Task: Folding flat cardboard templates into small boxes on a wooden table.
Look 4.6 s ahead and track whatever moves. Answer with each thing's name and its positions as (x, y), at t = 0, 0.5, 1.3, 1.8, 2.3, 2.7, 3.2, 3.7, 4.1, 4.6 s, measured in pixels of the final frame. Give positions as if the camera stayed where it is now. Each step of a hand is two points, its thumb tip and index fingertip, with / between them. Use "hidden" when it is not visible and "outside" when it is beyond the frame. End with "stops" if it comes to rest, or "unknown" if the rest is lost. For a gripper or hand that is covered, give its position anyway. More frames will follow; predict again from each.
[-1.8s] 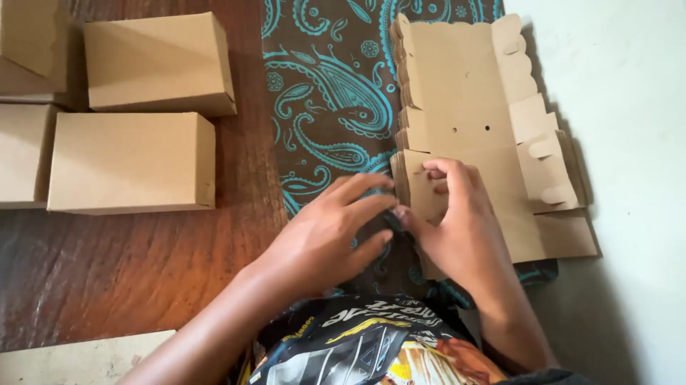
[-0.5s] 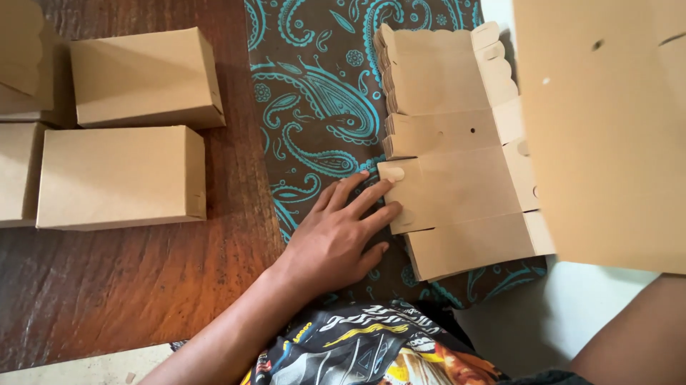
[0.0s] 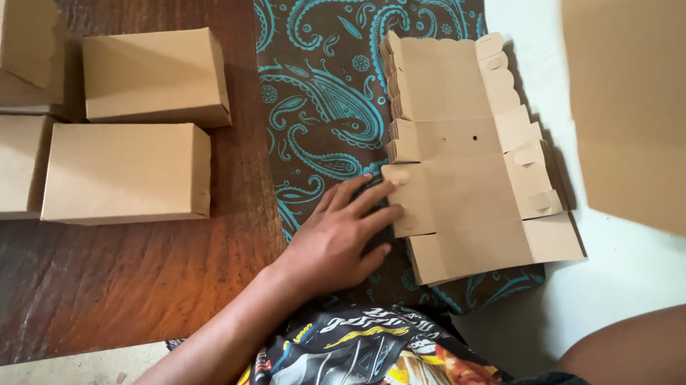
brown cardboard box template: hidden (375, 173) (377, 199) (357, 156) (348, 163) (353, 167) (359, 166) (358, 165) (361, 163) (373, 167)
left hand: (383, 246)/(398, 209) (307, 200)/(319, 171) (281, 213)/(302, 130) (194, 75)/(219, 70) (190, 41)/(158, 48) outside/(248, 25) (319, 49)/(297, 70) (308, 124)/(278, 146) (297, 127)/(263, 156) (274, 210)/(302, 183)

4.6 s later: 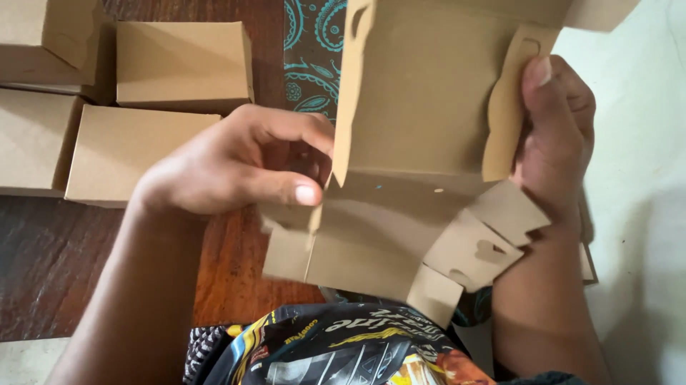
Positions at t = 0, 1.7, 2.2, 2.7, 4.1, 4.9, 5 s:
brown cardboard box template: (413, 166) (409, 140) (379, 163) (376, 166) (347, 157) stops
left hand: (316, 200)/(340, 176) (346, 169)/(341, 197) (335, 170)/(347, 188) (309, 232)/(315, 207) (312, 251)/(317, 249) (319, 266)/(327, 263) (323, 258)/(330, 256)
right hand: (536, 62)/(545, 122) (484, 123)/(470, 115) (428, 160)/(427, 183) (425, 168)/(420, 180) (388, 265)/(367, 244) (373, 266)/(363, 252) (373, 258)/(363, 243)

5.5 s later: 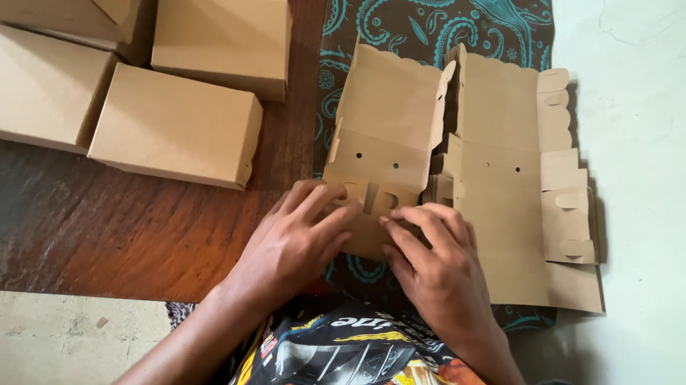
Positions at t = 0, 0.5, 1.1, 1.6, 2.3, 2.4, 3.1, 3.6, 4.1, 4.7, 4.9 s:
brown cardboard box template: (384, 155) (383, 161) (380, 153) (372, 179) (376, 171) (375, 173) (376, 171) (372, 169) (372, 173) (373, 176) (374, 181)
left hand: (346, 230)/(351, 219) (342, 264)/(340, 231) (325, 234)/(341, 216) (339, 240)/(341, 232) (339, 192)/(313, 193) (338, 195)/(309, 198) (337, 189)/(333, 164) (338, 183)/(329, 136) (339, 182)/(340, 161) (343, 157)/(346, 117) (342, 160)/(357, 99)
right hand: (388, 242)/(384, 222) (387, 252)/(378, 227) (385, 246)/(380, 221) (398, 252)/(397, 237) (403, 207)/(409, 183) (404, 208)/(409, 185) (395, 201)/(403, 165) (392, 196)/(394, 164) (383, 197)/(385, 178) (418, 140)/(425, 101) (415, 137)/(440, 87)

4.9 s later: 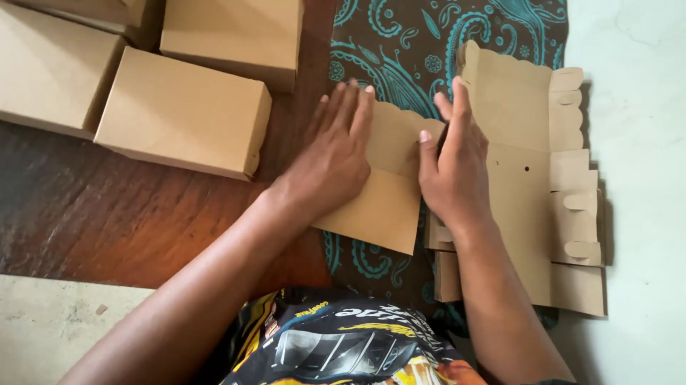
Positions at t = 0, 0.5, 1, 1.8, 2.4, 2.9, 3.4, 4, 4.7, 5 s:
brown cardboard box template: (383, 176) (383, 176) (378, 177) (381, 180) (381, 190) (377, 192) (376, 194) (372, 192) (370, 181) (361, 203)
left hand: (351, 154)/(368, 92) (363, 158)/(369, 116) (354, 160)/(355, 122) (360, 156)/(358, 139) (365, 157)/(353, 158) (380, 188)/(362, 161) (401, 210)/(382, 146) (405, 217)/(391, 151) (409, 227)/(392, 215) (379, 265)/(374, 265)
right hand: (425, 133)/(454, 82) (442, 141)/(428, 135) (426, 123)/(422, 105) (427, 137)/(431, 127) (420, 165)/(419, 164) (414, 167)/(408, 159) (414, 169)/(405, 156) (407, 175)/(406, 159) (411, 156)/(415, 146) (433, 172)/(433, 176)

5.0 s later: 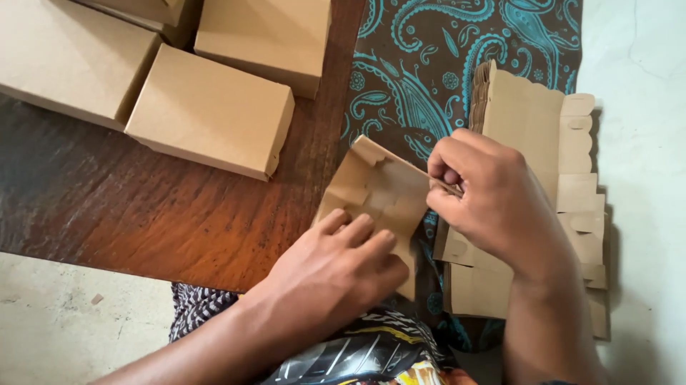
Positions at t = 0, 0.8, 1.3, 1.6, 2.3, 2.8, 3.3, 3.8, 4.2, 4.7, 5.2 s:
brown cardboard box template: (375, 212) (369, 208) (369, 206) (373, 209) (373, 211) (372, 210) (373, 212) (389, 207) (389, 207) (381, 180) (380, 176)
left hand: (389, 273)/(384, 273) (374, 267)/(380, 263) (375, 240)/(365, 245) (366, 210)/(365, 210) (360, 209)/(360, 153) (359, 209)/(359, 157) (359, 211)/(359, 158) (367, 247)/(334, 254) (412, 258)/(360, 271) (399, 100)/(417, 89) (416, 95)/(421, 90)
right hand: (446, 185)/(447, 189) (386, 228)/(369, 190) (374, 224)/(353, 182) (373, 224)/(362, 178) (372, 232)/(363, 194) (369, 249)/(357, 207) (370, 258)/(358, 215) (525, 232)/(530, 223) (570, 243)/(576, 238) (455, 118)/(467, 87) (430, 107)/(440, 102)

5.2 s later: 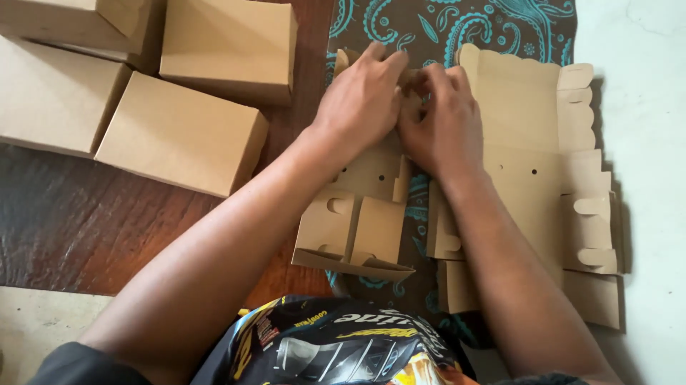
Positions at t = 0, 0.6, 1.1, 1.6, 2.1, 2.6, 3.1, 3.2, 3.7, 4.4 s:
brown cardboard box template: (364, 174) (371, 173) (367, 175) (373, 175) (373, 175) (371, 175) (374, 178) (374, 177) (376, 176) (360, 191)
left hand: (391, 88)/(396, 81) (422, 78)/(415, 82) (410, 101)/(405, 101) (414, 101)/(419, 100) (431, 106)/(433, 92) (417, 99)/(428, 88) (426, 104)/(440, 74) (413, 101)/(437, 50) (327, 75)/(337, 50) (350, 108)/(365, 100)
right hand: (406, 99)/(416, 92) (437, 92)/(432, 84) (427, 95)/(432, 92) (440, 91)/(442, 85) (440, 92)/(446, 79) (434, 88)/(440, 77) (452, 96)/(447, 65) (466, 90)/(455, 62) (483, 103)/(482, 85) (377, 92)/(375, 93)

